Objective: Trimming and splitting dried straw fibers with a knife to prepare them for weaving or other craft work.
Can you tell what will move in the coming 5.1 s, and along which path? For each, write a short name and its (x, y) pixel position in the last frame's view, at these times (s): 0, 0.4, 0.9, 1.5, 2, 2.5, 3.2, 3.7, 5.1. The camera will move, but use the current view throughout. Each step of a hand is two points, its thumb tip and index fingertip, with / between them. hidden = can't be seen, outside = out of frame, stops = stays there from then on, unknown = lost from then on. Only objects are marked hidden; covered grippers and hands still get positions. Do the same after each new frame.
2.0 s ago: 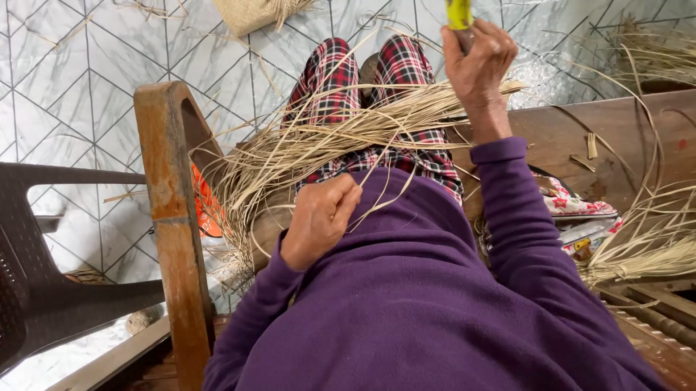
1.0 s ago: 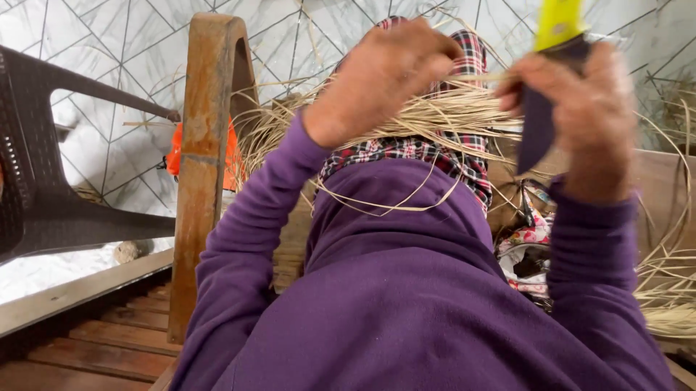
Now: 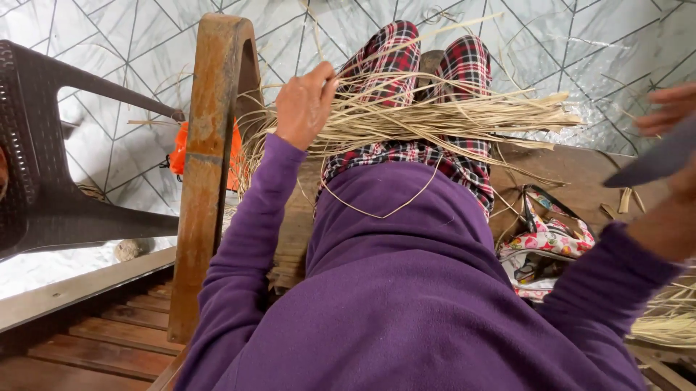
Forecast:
knife with yellow-green handle: (666, 157) (498, 73) (495, 54) (512, 60) (584, 89) (675, 125) (466, 46) (545, 35) (493, 61)
long dried straw strip: (375, 56) (433, 71) (455, 71) (449, 75) (524, 49) (401, 47) (550, 41) (590, 58) (586, 63)
left hand: (334, 79)/(329, 85) (395, 56)/(391, 65) (430, 95)/(440, 57) (409, 101)/(397, 106) (339, 64)/(338, 68) (393, 63)/(392, 66) (437, 85)/(437, 80) (397, 59)/(394, 43) (471, 86)/(451, 94)
right hand: (635, 169)/(633, 97) (480, 82)/(477, 99) (476, 57)/(479, 62) (495, 68)/(489, 83) unknown

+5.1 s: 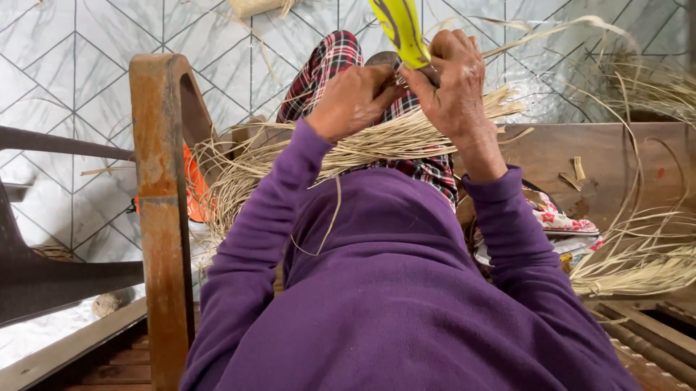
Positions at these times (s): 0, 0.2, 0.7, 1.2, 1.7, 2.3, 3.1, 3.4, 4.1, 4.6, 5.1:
knife with yellow-green handle: (418, 61) (433, 48) (387, 52) (404, 51) (395, 53) (478, 17) (665, 51) (598, 46) (409, 63) (441, 53) (564, 19)
long dried straw strip: (500, 50) (518, 43) (509, 54) (485, 74) (480, 64) (402, 77) (347, 82) (385, 61) (391, 76) (398, 83) (374, 86)
left hand: (404, 87)/(388, 97) (409, 82)/(398, 99) (396, 85)/(397, 86) (403, 82)/(397, 91) (397, 86)/(384, 107) (382, 124)/(369, 152) (303, 135)/(281, 153) (364, 98)/(352, 121) (403, 97)/(393, 116) (394, 110)/(385, 133) (346, 138)/(336, 163)
right hand: (401, 66)/(421, 65) (413, 51)/(442, 58) (401, 55)/(426, 57) (395, 59)/(410, 67) (387, 59)/(400, 68) (457, 19)/(464, 33) (657, 53)/(677, 32) (637, 9)/(592, 28) (395, 72)/(411, 97) (424, 58)/(436, 68) (545, 19)/(561, 38)

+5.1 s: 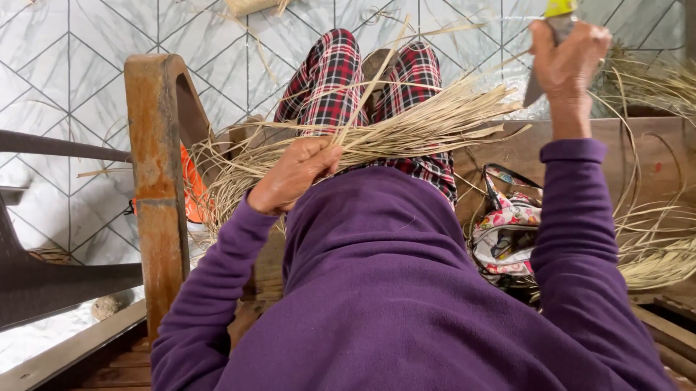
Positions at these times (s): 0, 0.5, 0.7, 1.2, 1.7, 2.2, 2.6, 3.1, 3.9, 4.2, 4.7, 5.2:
knife with yellow-green handle: (557, 22) (552, 40) (550, 50) (382, 93) (398, 73) (460, 30) (509, 30) (478, 34) (428, 59) (455, 55) (639, 62) (568, 68)
long dried straw strip: (368, 92) (345, 82) (381, 75) (368, 110) (379, 97) (362, 90) (368, 107) (445, 75) (411, 98) (421, 108) (477, 91) (411, 92)
left hand: (340, 147)/(331, 172) (320, 130)/(307, 153) (353, 121)/(335, 144) (373, 124)/(357, 139) (378, 121)/(369, 146) (342, 155)/(332, 179) (249, 165)/(243, 195) (211, 102)/(194, 63) (416, 105)/(402, 120) (404, 119)/(390, 142) (347, 139)/(344, 158) (369, 115)/(367, 140)

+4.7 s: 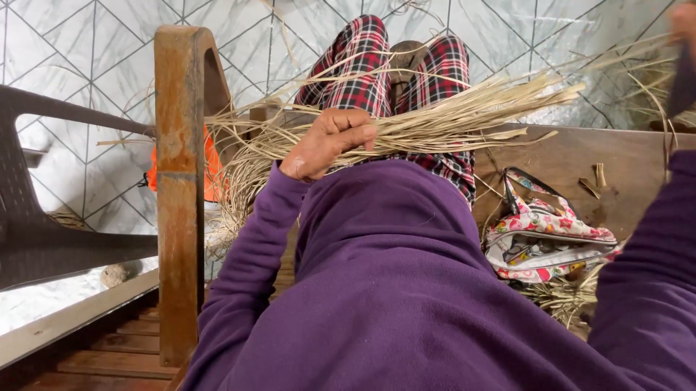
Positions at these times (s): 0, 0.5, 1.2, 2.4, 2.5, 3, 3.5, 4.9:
knife with yellow-green handle: (683, 76) (609, 76) (456, 75) (663, 96) (647, 56) (438, 75) (551, 25) (428, 67)
long dried straw strip: (511, 92) (450, 86) (436, 113) (501, 82) (488, 78) (417, 102) (433, 106) (414, 175)
left hand: (380, 129)/(374, 149) (404, 106)/(398, 132) (438, 122)/(416, 141) (384, 113)/(374, 129) (402, 109)/(391, 124) (418, 112)/(403, 130) (358, 143)/(346, 164) (425, 109)/(405, 122)

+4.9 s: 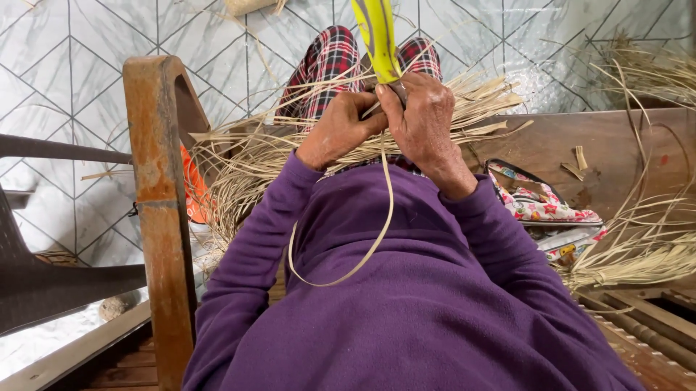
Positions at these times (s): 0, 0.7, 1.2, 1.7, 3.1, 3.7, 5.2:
knife with yellow-green handle: (387, 74) (460, 36) (551, 16) (587, 57) (506, 28) (454, 46) (409, 64)
long dried straw strip: (387, 179) (345, 138) (293, 151) (309, 162) (287, 135) (317, 76) (419, 169)
left hand: (390, 114)/(372, 129) (361, 145)/(353, 165) (295, 173)/(286, 191) (353, 131)/(342, 150) (280, 141)/(293, 162) (123, 5)/(147, 24) (419, 103)/(418, 118)
right hand: (381, 85)/(389, 92) (448, 41)/(465, 52) (544, 22)/(561, 30) (575, 37)/(558, 49) (496, 34)/(507, 52) (451, 58)/(473, 73) (406, 74)/(425, 87)

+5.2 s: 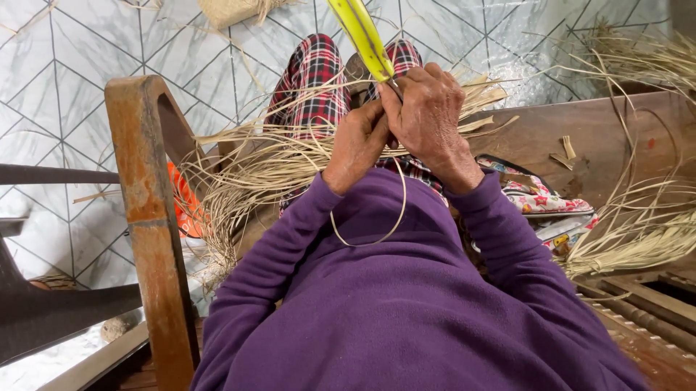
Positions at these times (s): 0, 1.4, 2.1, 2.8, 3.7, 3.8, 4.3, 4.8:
knife with yellow-green handle: (383, 72) (589, 45) (401, 97) (482, 38) (424, 173) (421, 167) (432, 103) (571, 29)
long dried straw strip: (400, 174) (338, 193) (379, 177) (369, 170) (337, 162) (337, 159) (346, 177) (354, 177)
left hand: (394, 110)/(395, 124) (343, 148)/(330, 167) (378, 138)/(369, 153) (362, 176)/(356, 196) (375, 131)/(383, 145) (372, 132)/(381, 145) (379, 136)/(386, 151) (359, 174)/(353, 196)
right hand: (380, 82)/(400, 93) outside/(612, 14) (387, 113)/(389, 124) (476, 36)/(482, 63) (377, 151)/(366, 128) (375, 149)/(368, 130) (409, 98)/(408, 100) (563, 23)/(550, 27)

